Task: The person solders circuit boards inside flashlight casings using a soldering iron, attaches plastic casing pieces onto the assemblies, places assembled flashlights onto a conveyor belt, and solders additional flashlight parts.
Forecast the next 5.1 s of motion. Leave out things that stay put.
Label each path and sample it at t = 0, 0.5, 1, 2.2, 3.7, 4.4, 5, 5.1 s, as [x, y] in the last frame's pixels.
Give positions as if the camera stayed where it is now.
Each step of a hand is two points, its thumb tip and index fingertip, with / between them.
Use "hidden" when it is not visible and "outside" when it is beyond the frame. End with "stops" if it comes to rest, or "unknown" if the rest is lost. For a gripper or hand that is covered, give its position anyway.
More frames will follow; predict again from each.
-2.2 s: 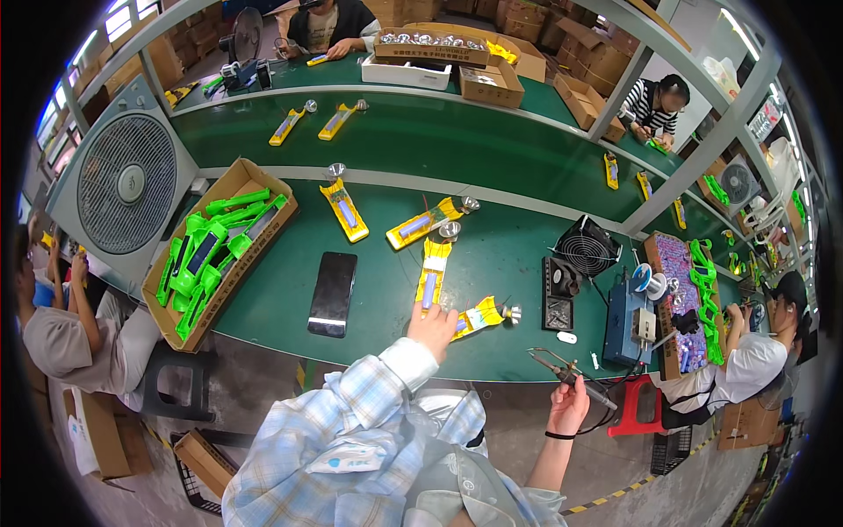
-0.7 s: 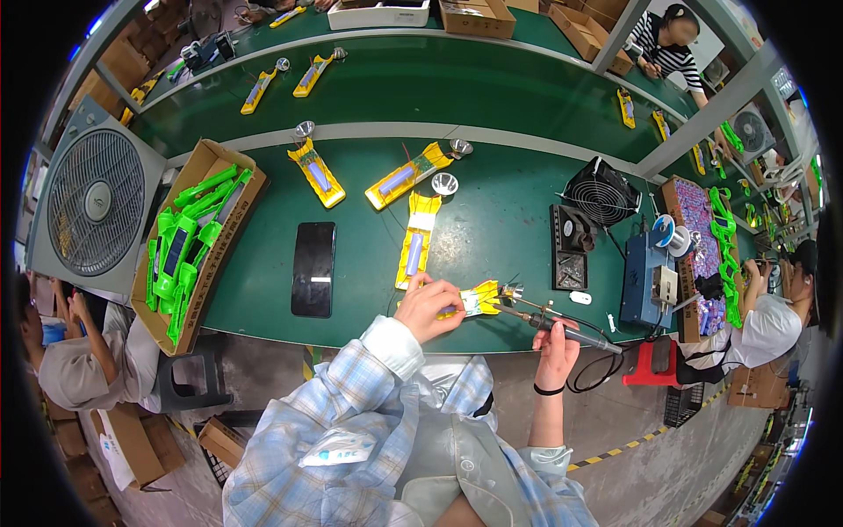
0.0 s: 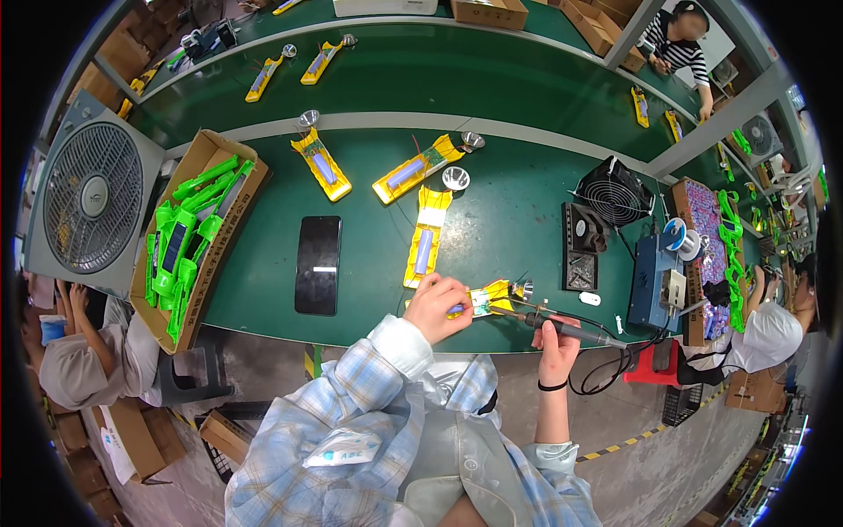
gray soldering iron: [556, 327] [555, 326] [554, 328] [555, 328] [570, 341] [565, 336] [564, 325] [564, 324]
left hand: [467, 310]/[463, 308] [467, 311]/[464, 308] [468, 311]/[464, 308] [469, 311]/[465, 308] [390, 336]/[401, 326] [467, 319]/[464, 315] stops
right hand: [546, 324]/[553, 317] [543, 324]/[550, 317] [544, 324]/[550, 317] [544, 324]/[549, 317] [562, 337]/[568, 328] [555, 334]/[561, 325] [547, 323]/[554, 315] [548, 323]/[554, 315]

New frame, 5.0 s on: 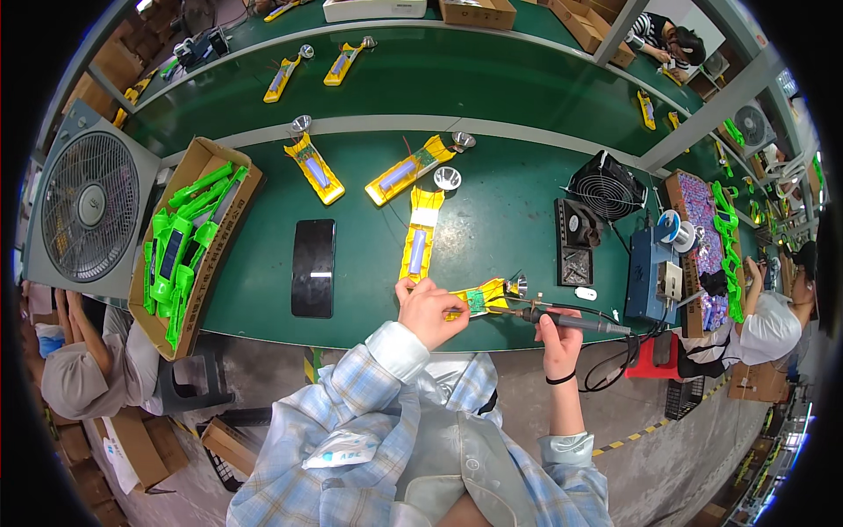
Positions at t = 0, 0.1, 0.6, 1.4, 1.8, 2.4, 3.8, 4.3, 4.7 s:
gray soldering iron: [560, 320] [560, 319] [559, 319] [558, 318] [557, 321] [564, 322] [585, 328] [602, 339] [609, 336]
green plastic casing half: [170, 254] [170, 254] [170, 254] [170, 254] [170, 254] [170, 254] [148, 256] [383, 245] [352, 236]
yellow flashlight half with battery: [420, 237] [420, 237] [420, 237] [420, 237] [420, 237] [420, 237] [420, 237] [420, 237] [401, 214]
left hand: [465, 314]/[460, 314] [465, 316]/[461, 316] [466, 317]/[460, 318] [466, 318]/[461, 318] [466, 317]/[461, 318] [466, 317]/[462, 318] [171, 238]/[159, 226] [431, 259]/[401, 226] [383, 245]/[376, 211]
right hand: [543, 319]/[549, 311] [544, 318]/[550, 310] [544, 319]/[548, 311] [543, 317]/[548, 310] [541, 322]/[546, 312] [547, 322]/[553, 312] [578, 326]/[582, 317] [597, 336]/[601, 326] [605, 333]/[607, 323]

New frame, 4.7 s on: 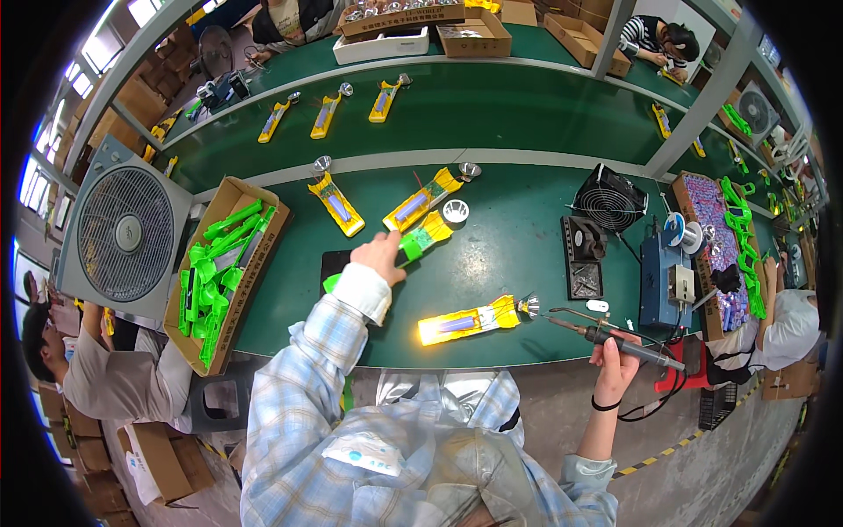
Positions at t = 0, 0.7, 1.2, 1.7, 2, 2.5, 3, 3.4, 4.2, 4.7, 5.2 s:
gray soldering iron: [616, 343] [617, 345] [613, 346] [616, 349] [619, 356] [609, 348] [606, 343] [604, 340] [584, 306] [575, 290] [572, 291]
green plastic casing half: [373, 263] [452, 294] [452, 269] [469, 257] [473, 262] [457, 273] [466, 284] [465, 285] [463, 294] stops
left hand: [402, 271]/[395, 241] [455, 286]/[457, 263] [444, 272]/[444, 255] [447, 242]/[478, 237] [455, 260]/[476, 250] [454, 289]/[453, 252] [478, 298]/[483, 273] [495, 309]/[487, 307] [481, 307]/[477, 306] stops
right hand: [612, 340]/[614, 331] [608, 343]/[613, 333] [605, 344]/[609, 335] [609, 348]/[613, 339] [613, 354]/[616, 346] [602, 346]/[605, 337] [600, 340]/[602, 332] [598, 337]/[600, 328] [573, 305]/[576, 298] [560, 290]/[565, 284] [559, 290]/[562, 285]

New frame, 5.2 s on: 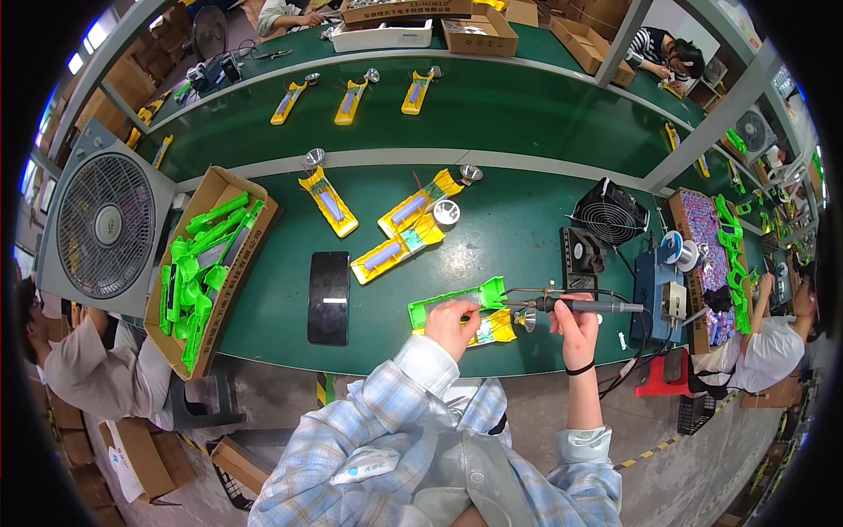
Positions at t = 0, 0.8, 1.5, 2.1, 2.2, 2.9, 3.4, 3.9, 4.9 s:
gray soldering iron: [572, 306] [552, 281] [536, 280] [535, 283] [536, 284] [532, 281] [531, 280] [533, 283] [540, 284]
right hand: [560, 304]/[562, 299] [537, 286]/[540, 279] [522, 290]/[527, 280] [520, 294]/[525, 283] [521, 294]/[526, 284] [516, 294]/[520, 284] [516, 294]/[519, 285] [516, 294]/[521, 283] [527, 292]/[532, 281]

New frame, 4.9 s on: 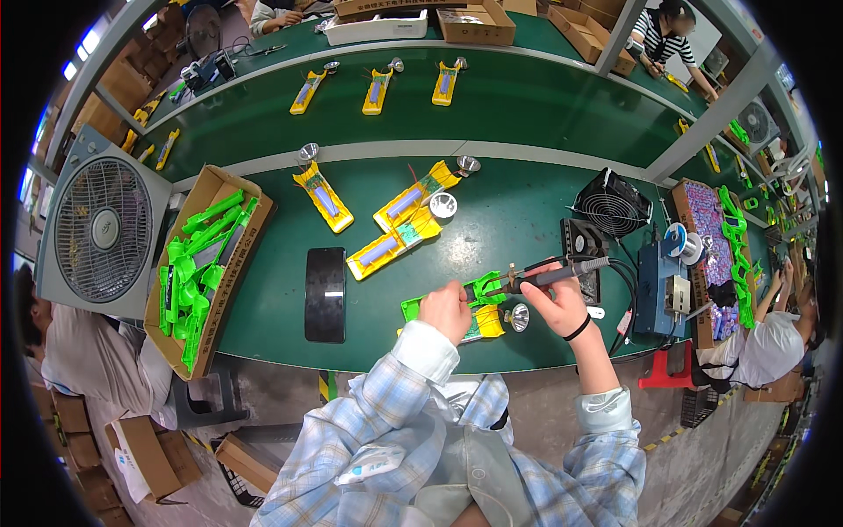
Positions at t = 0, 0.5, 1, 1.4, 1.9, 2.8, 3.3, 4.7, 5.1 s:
gray soldering iron: [540, 279] [541, 280] [542, 282] [574, 287] [594, 297] [551, 280] [488, 283] [469, 280] [462, 284]
right hand: [526, 288]/[531, 276] [528, 289]/[533, 278] [529, 291]/[534, 279] [556, 295]/[561, 285] [575, 302]/[580, 293] [532, 288]/[537, 277] [470, 299]/[476, 283] [452, 299]/[457, 284] [447, 300]/[452, 287]

